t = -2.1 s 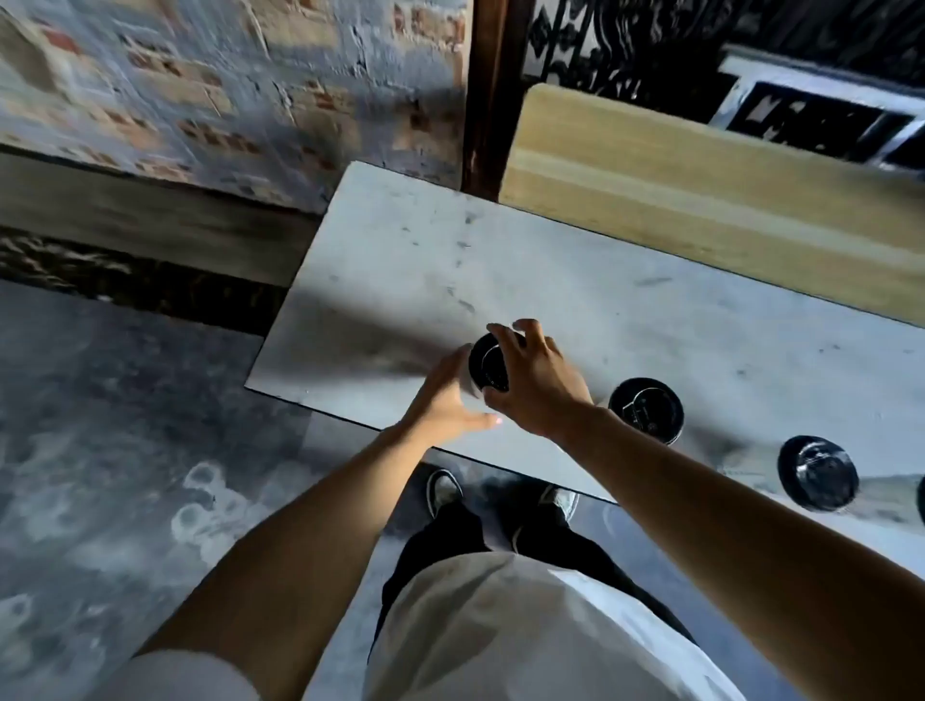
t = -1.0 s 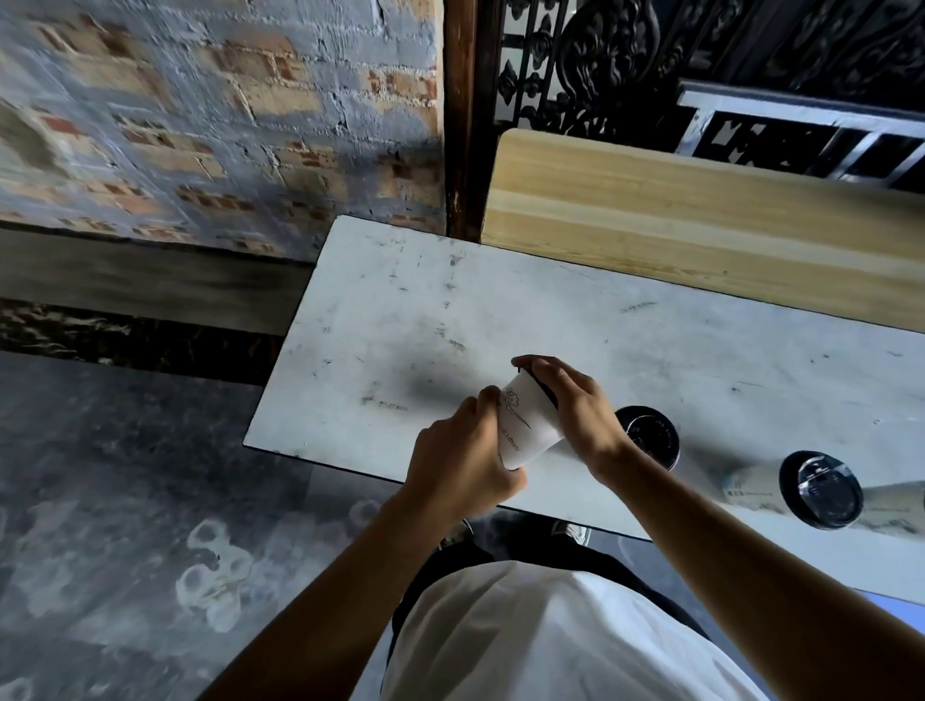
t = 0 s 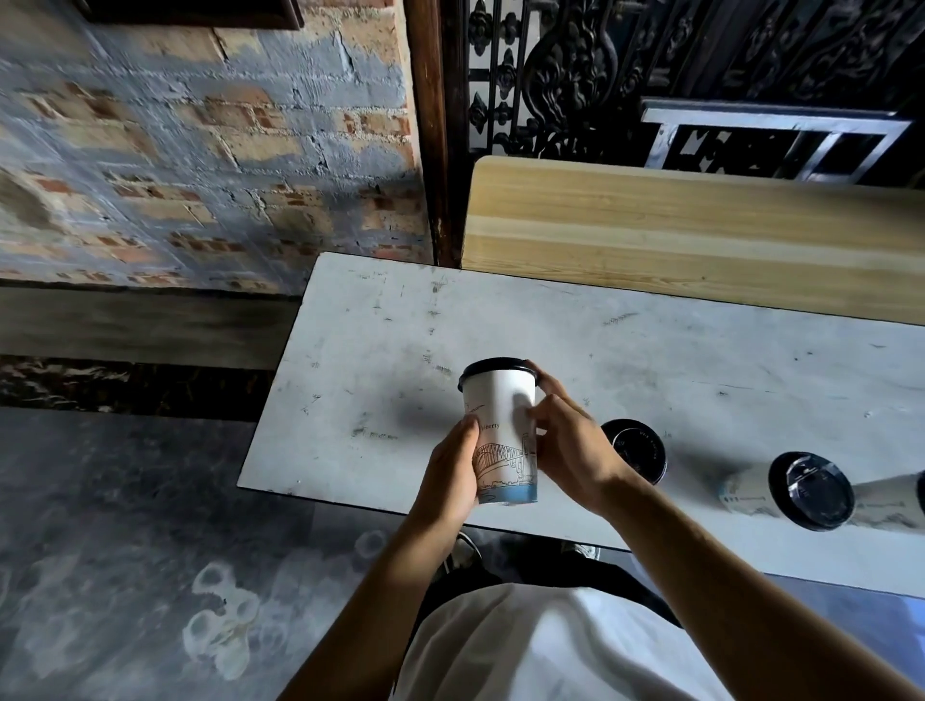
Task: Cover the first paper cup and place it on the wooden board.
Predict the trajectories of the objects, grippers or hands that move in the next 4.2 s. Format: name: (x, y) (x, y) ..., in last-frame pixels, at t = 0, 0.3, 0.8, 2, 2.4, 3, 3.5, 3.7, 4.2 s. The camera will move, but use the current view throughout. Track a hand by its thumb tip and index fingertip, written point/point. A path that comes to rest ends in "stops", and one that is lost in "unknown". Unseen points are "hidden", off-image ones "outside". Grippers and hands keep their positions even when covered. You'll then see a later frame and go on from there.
white paper cup with black lid: (502, 431) (503, 433) (494, 430) (511, 402) (517, 410) (508, 395) (480, 393) (476, 394) (497, 347)
left hand: (472, 417)/(503, 428) (465, 419)/(465, 401) (468, 424)/(461, 402) (474, 414)/(475, 393) (464, 429)/(489, 385) (493, 413)/(477, 380) (450, 420)/(457, 388) (445, 420)/(445, 390) (486, 376)/(472, 337)
right hand: (530, 414)/(511, 370) (521, 420)/(526, 379) (541, 407)/(521, 366) (534, 412)/(519, 378) (530, 407)/(517, 387) (532, 406)/(524, 377) (514, 406)/(506, 370) (508, 416)/(502, 374) (514, 371)/(512, 337)

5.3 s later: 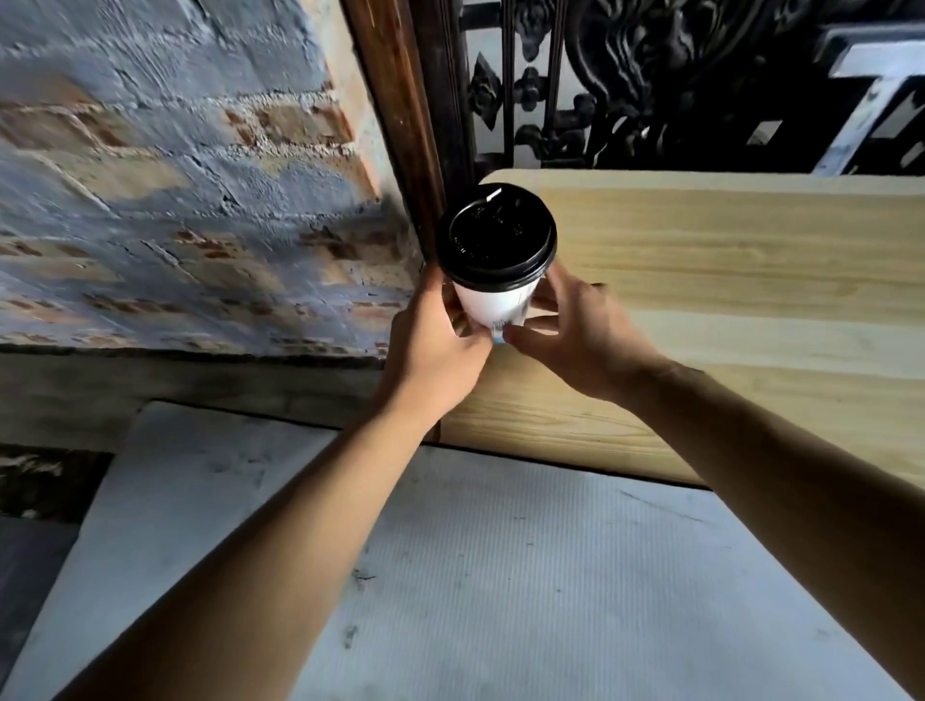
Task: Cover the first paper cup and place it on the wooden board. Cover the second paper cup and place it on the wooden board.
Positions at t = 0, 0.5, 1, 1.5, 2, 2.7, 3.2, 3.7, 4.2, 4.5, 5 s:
left hand: (480, 337)/(466, 270) (466, 438)/(408, 339) outside unknown
right hand: (504, 331)/(514, 278) (563, 388)/(612, 315) unknown

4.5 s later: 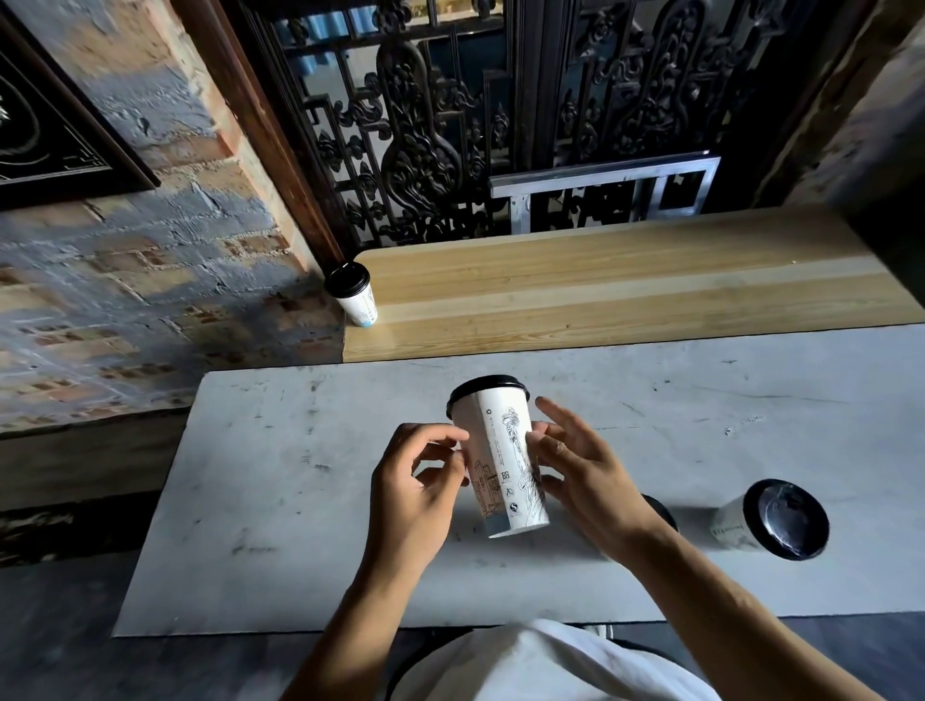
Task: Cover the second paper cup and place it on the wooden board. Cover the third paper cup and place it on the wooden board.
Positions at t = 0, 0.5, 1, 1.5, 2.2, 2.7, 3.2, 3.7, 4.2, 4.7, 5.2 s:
white paper cup with black lid: (500, 455) (497, 454) (500, 450) (483, 430) (425, 414) (435, 297) (442, 287) stops
white paper cup with black lid: (656, 517) (656, 517) (656, 517) (656, 517) (656, 517) (656, 517) (656, 517) (656, 517) (656, 517) (623, 532) (696, 500)
left hand: (451, 456)/(467, 440) (475, 454)/(460, 455) (453, 466)/(465, 439) (464, 453)/(451, 437) (412, 439)/(401, 415) (437, 329)/(423, 301) (437, 319)/(427, 298) (435, 330)/(419, 306) (504, 441)/(505, 408) (635, 605)/(609, 528) (707, 550)/(654, 491)
right hand: (525, 440)/(529, 406) (536, 440)/(529, 396) (522, 435)/(507, 426) (516, 438)/(513, 400) (453, 448)/(458, 410) (444, 335)/(458, 302) (455, 313)/(455, 293) (479, 321)/(481, 278) (574, 405)/(575, 363) (622, 578)/(627, 492) (724, 490)/(685, 443)

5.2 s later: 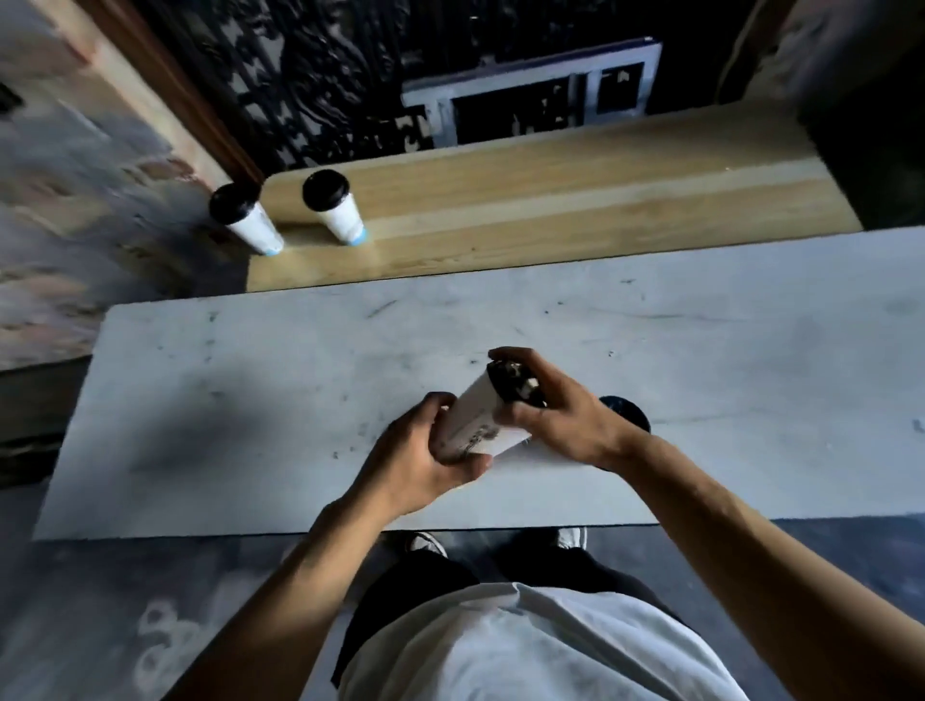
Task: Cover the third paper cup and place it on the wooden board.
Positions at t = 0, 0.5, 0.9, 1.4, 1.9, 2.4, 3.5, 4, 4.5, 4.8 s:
white paper cup with black lid: (488, 413) (485, 381) (439, 356) (428, 367) (424, 371) (420, 363) (412, 362) (410, 347) (421, 353) (423, 351)
left hand: (490, 460)/(463, 407) (500, 427)/(463, 367) (444, 370)/(427, 369) (400, 352)/(434, 370) (393, 356)/(389, 338) (380, 361)/(391, 340) (383, 375)/(388, 356) (396, 364)/(385, 353) (393, 378)/(401, 350) (390, 362)/(392, 342)
right hand: (502, 402)/(489, 359) (518, 323)/(473, 329) (488, 296)/(448, 307) (457, 351)/(454, 316) (456, 354)/(454, 322) (472, 354)/(455, 321) (447, 368)/(448, 333) (463, 349)/(449, 330) (465, 359)/(448, 340) (469, 363)/(463, 341)

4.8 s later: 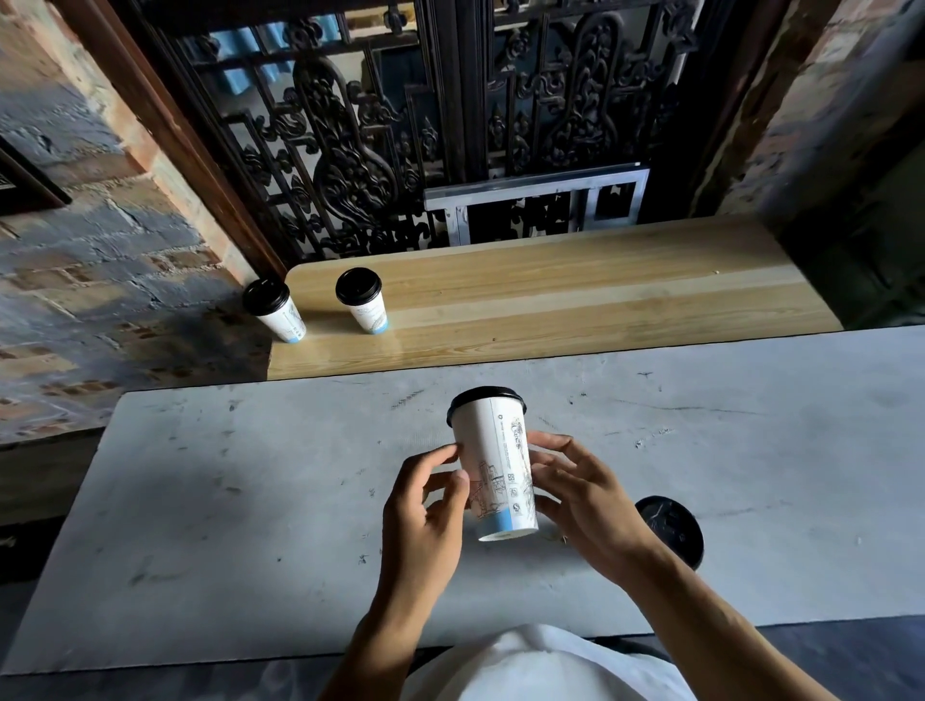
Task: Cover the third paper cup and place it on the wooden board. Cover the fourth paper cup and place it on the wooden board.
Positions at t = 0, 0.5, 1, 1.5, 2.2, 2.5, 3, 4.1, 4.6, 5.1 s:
white paper cup with black lid: (496, 463) (493, 460) (503, 455) (509, 388) (461, 281) stops
white paper cup with black lid: (668, 532) (668, 532) (668, 532) (668, 532) hidden hidden hidden (677, 538) (689, 516) (682, 467)
left hand: (461, 473)/(460, 452) (469, 471)/(461, 446) (476, 482)/(473, 446) (505, 432)/(481, 390) (460, 319)/(452, 293) (457, 318)/(450, 294) (459, 319)/(439, 292) (651, 591)/(629, 519) (675, 564)/(645, 514) (668, 508)/(628, 445)
right hand: (531, 470)/(523, 447) (524, 468)/(503, 446) (530, 474)/(516, 442) (521, 430)/(517, 382) (466, 308)/(470, 285) (473, 315)/(471, 300) (475, 324)/(484, 293) (666, 575)/(637, 497) (686, 508)/(650, 460) (670, 407)/(646, 407)

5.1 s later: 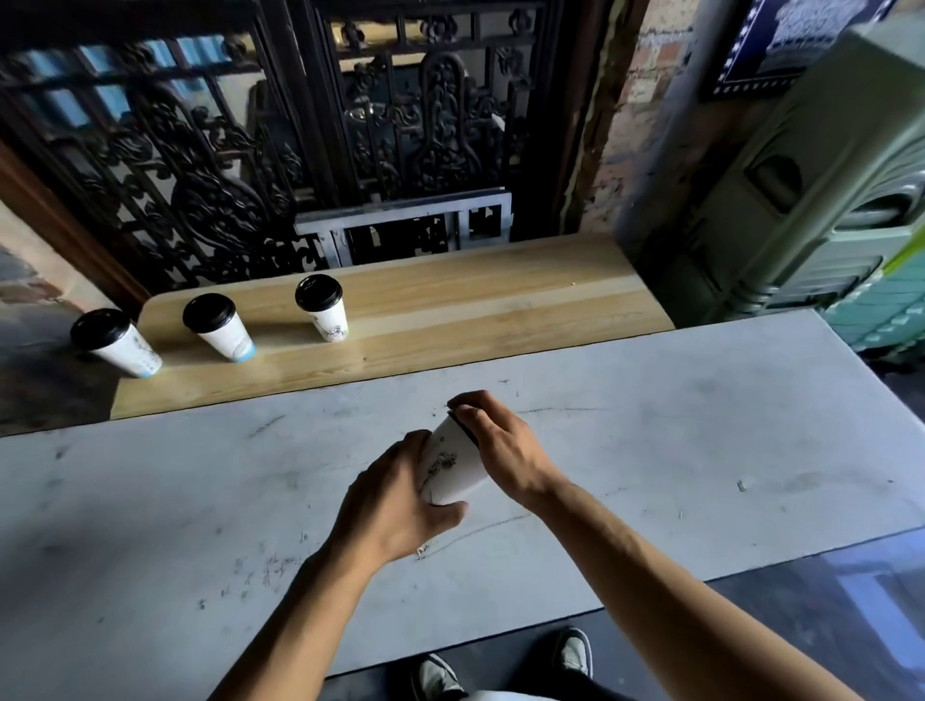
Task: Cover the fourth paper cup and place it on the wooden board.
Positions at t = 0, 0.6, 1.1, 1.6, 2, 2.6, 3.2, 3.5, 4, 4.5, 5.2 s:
white paper cup with black lid: (454, 463) (492, 434) (506, 411) (503, 425) (506, 438) (520, 437) (512, 470) (529, 466) (490, 451) (497, 461) (504, 458)
left hand: (465, 504)/(436, 448) (484, 474)/(451, 428) (499, 448)/(459, 401) (506, 467)/(460, 422) (483, 475)/(449, 419) (500, 476)/(462, 409) (526, 483)/(508, 459) (522, 439)/(535, 468) (441, 412)/(501, 430) (435, 430)/(453, 456) (464, 462)/(466, 440)
right hand: (463, 407)/(446, 410) (482, 375)/(453, 384) (485, 351)/(455, 356) (488, 368)/(452, 370) (481, 368)/(448, 387) (503, 377)/(463, 384) (496, 378)/(450, 384) (512, 356)/(459, 366) (505, 429)/(478, 376) (501, 448)/(487, 386) (515, 428)/(490, 394)

